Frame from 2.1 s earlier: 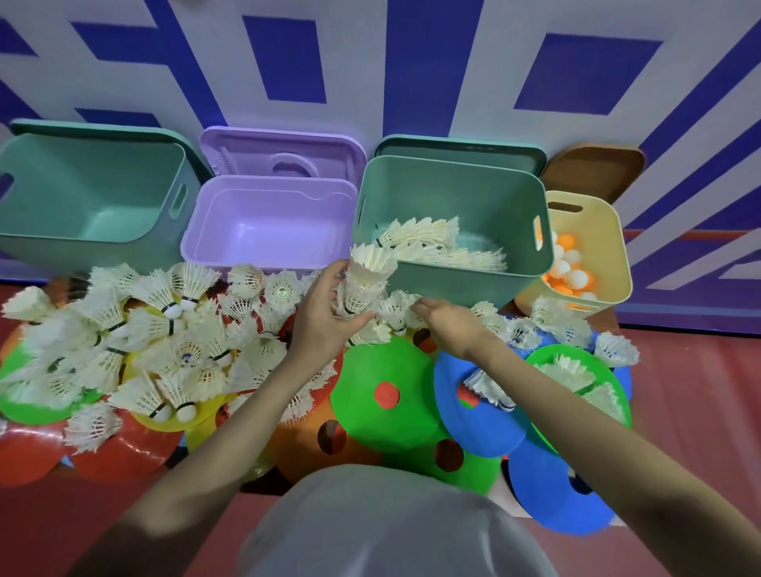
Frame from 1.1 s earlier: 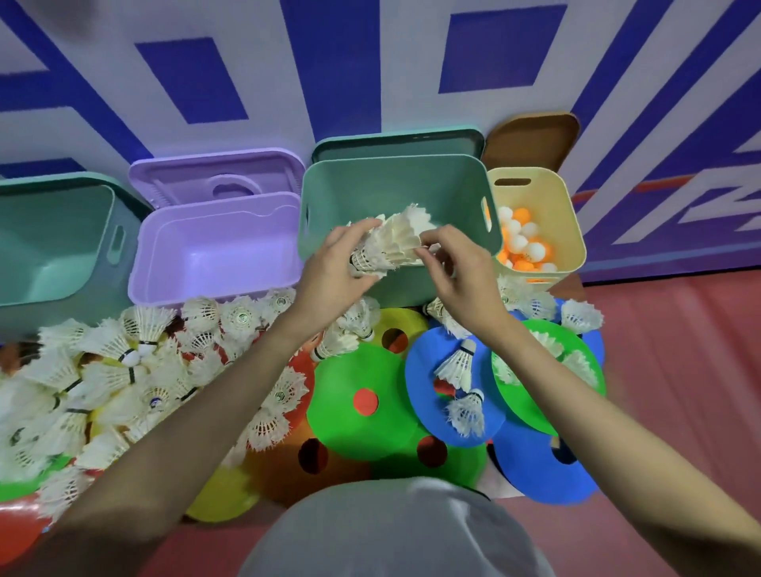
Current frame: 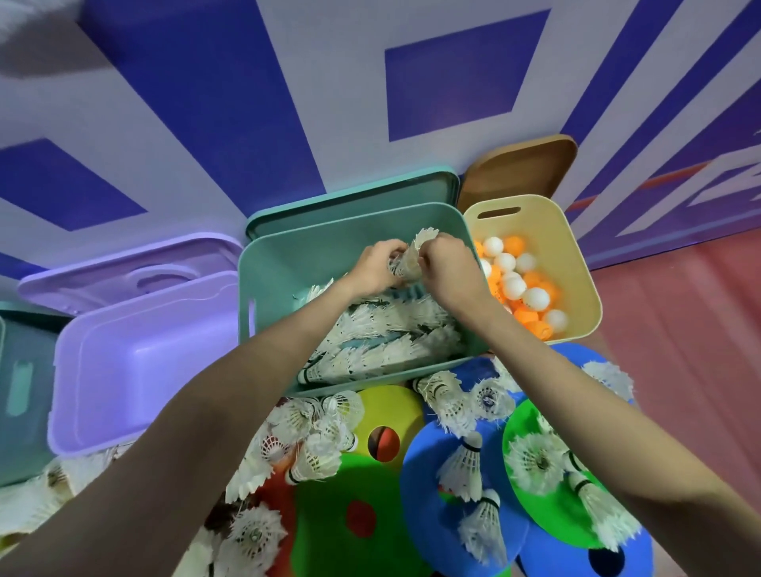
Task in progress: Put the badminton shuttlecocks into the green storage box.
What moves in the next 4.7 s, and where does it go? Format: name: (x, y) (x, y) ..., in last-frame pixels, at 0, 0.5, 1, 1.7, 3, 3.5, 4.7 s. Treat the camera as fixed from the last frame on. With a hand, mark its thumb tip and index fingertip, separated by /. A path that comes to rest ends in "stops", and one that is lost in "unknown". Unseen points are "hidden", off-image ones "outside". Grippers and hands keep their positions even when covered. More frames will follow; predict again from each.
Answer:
stack of white shuttlecocks: (411, 257) (404, 269) (392, 282) (409, 278) stops
stack of white shuttlecocks: (483, 527) (483, 527) (483, 527) (483, 527) (416, 504) (395, 503) (443, 495)
left hand: (411, 287)/(408, 255) (382, 283)/(385, 264) (364, 285)/(370, 264) (379, 411)/(380, 389) (420, 559)/(409, 501) (409, 566)/(386, 501) (453, 565)/(429, 493)
right hand: (432, 260)/(428, 262) (443, 274)/(424, 246) (428, 273)/(430, 270) (457, 416)/(444, 388) (473, 517)/(472, 470) (484, 491)/(482, 491) (570, 511)/(547, 480)

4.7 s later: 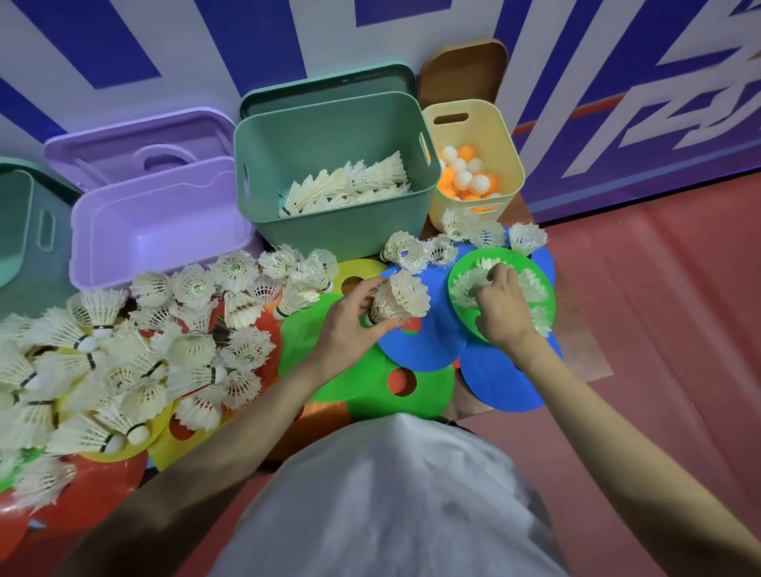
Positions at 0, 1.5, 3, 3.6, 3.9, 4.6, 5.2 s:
stack of white shuttlecocks: (398, 299) (417, 263) (350, 183) (341, 209) (335, 230) (332, 215) (351, 201)
left hand: (401, 322)/(386, 279) (413, 294)/(396, 257) (335, 203)/(315, 163) (323, 219)/(311, 194) (309, 236)/(312, 211) (301, 204)/(301, 203) (401, 256)/(393, 242)
right hand: (495, 314)/(480, 300) (494, 280)/(494, 258) (397, 167)/(394, 168) (368, 178)/(361, 179) (359, 209)/(353, 203) (354, 200)/(352, 194) (459, 274)/(456, 260)

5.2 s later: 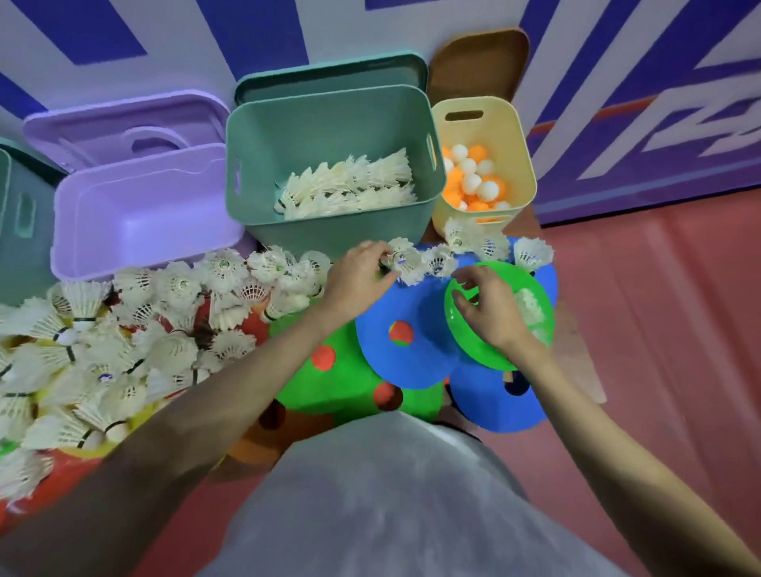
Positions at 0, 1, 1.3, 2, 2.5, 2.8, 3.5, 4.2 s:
stack of white shuttlecocks: (407, 263) (381, 271) (378, 272) (386, 273) (376, 276) (352, 270) (332, 270) (370, 289)
white shuttlecock: (439, 261) (436, 259) (435, 248) (398, 257) hidden hidden hidden hidden
white shuttlecock: (398, 255) (398, 255) (398, 255) (398, 255) (398, 255) (398, 255) (393, 243) (389, 273)
left hand: (397, 270)/(390, 253) (364, 268)/(363, 278) (362, 268)/(354, 277) (375, 263)/(371, 273) (379, 304)/(365, 266) (352, 297)/(335, 265) (335, 291)/(312, 262) (370, 316)/(359, 287)
right hand: (456, 293)/(455, 278) (444, 271)/(448, 274) (446, 263)/(444, 261) (407, 291)/(409, 275) (400, 291)/(390, 283) (407, 269)/(401, 252) (398, 258)/(403, 264) (397, 300)/(398, 296)

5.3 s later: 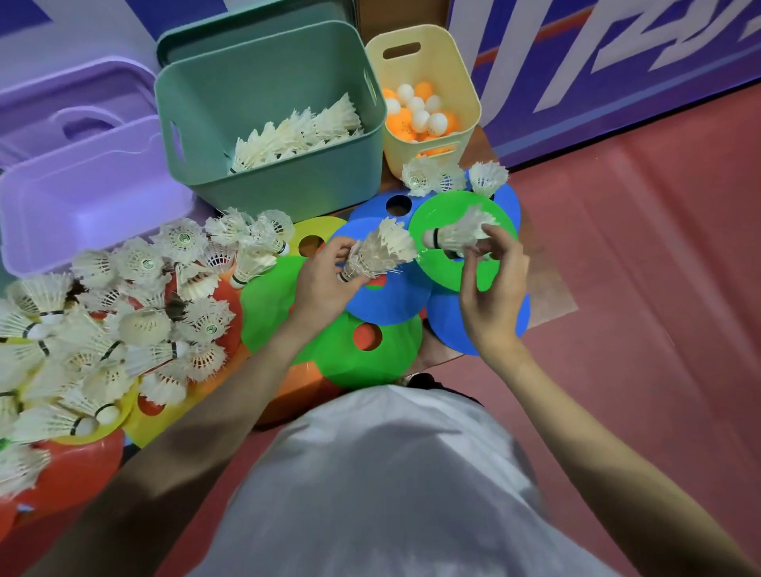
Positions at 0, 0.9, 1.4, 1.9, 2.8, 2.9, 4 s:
stack of white shuttlecocks: (378, 251) (398, 241) (354, 213) (324, 163) (338, 126) (334, 137) (318, 144)
white shuttlecock: (461, 233) (417, 227) hidden hidden hidden hidden hidden
white shuttlecock: hidden (479, 234) (429, 173) (363, 134) hidden hidden hidden
left hand: (373, 277)/(359, 245) (386, 279)/(371, 247) (336, 248)/(320, 215) (290, 197)/(272, 158) (319, 163)/(319, 139) (312, 168)/(312, 145) (288, 142)/(294, 139)
right hand: (472, 249)/(486, 227) (478, 255)/(504, 213) (451, 194)/(452, 180) (385, 139)/(392, 119) (348, 77)/(350, 62) (350, 95)/(347, 78) (334, 128)/(338, 120)

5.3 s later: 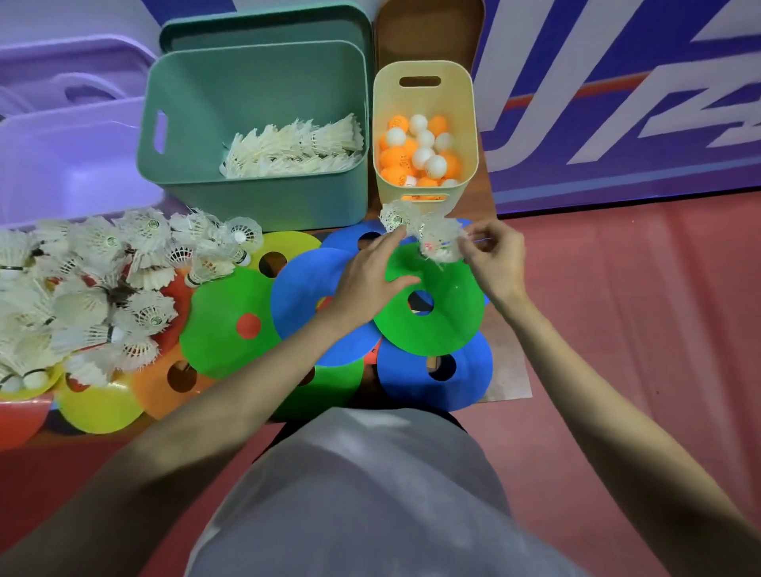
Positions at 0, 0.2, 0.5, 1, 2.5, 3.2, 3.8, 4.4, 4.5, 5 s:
stack of white shuttlecocks: (441, 239) (395, 251) (353, 257) (337, 249) (361, 235) (347, 240) (325, 253) (190, 255) (165, 251) (127, 251)
white shuttlecock: hidden (430, 226) (430, 226) (430, 226) (430, 226) (420, 214) (358, 218) (207, 242) hidden hidden
left hand: (416, 278)/(403, 228) (396, 279)/(379, 238) (357, 277)/(341, 251) (346, 267)/(328, 246) (364, 260)/(348, 234) (352, 267)/(337, 246) (328, 276)/(317, 255) (193, 291)/(175, 258) (167, 289)/(150, 260) (127, 284)/(117, 260)
right hand: (463, 239)/(463, 237) (415, 252)/(416, 249) (405, 244)/(401, 237) (416, 231)/(409, 230) (444, 227)/(458, 222) (441, 208)/(440, 227) (385, 216)/(385, 236) (243, 219)/(241, 227) (235, 235)/(236, 223) (236, 261)/(247, 254)

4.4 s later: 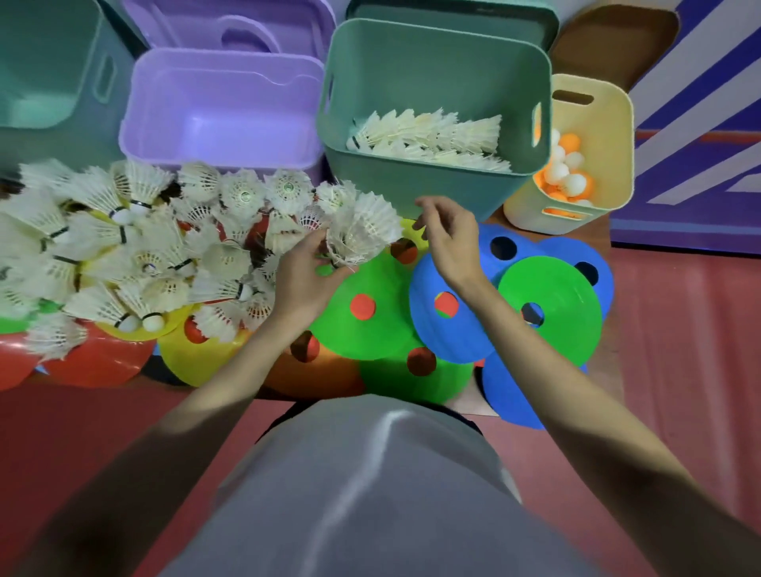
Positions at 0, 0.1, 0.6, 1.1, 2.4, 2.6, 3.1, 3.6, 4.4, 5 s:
stack of white shuttlecocks: (360, 230) (338, 221) (303, 214) (301, 207) (295, 184) (310, 163) (395, 80) (413, 120) (408, 149) (380, 120)
white shuttlecock: hidden hidden (378, 219) (345, 171) (318, 172) hidden hidden hidden hidden hidden
white shuttlecock: (341, 243) (341, 243) (341, 243) (341, 243) (365, 139) (359, 146) hidden hidden hidden hidden
left hand: (357, 266)/(341, 229) (333, 259)/(318, 227) (295, 247)/(286, 221) (293, 237)/(285, 212) (270, 216)/(266, 187) (278, 204)/(274, 180) (344, 109)/(344, 89) (371, 143)/(385, 102) (377, 153)/(385, 128) (354, 99)/(363, 81)
right hand: (426, 204)/(413, 211) (404, 218)/(399, 205) (377, 241)/(387, 237) (342, 191)/(339, 191) (382, 157)/(381, 159) (365, 159)/(362, 159) (440, 88)/(437, 82) (454, 118)/(453, 94) (438, 149)/(440, 142) (393, 113)/(397, 102)

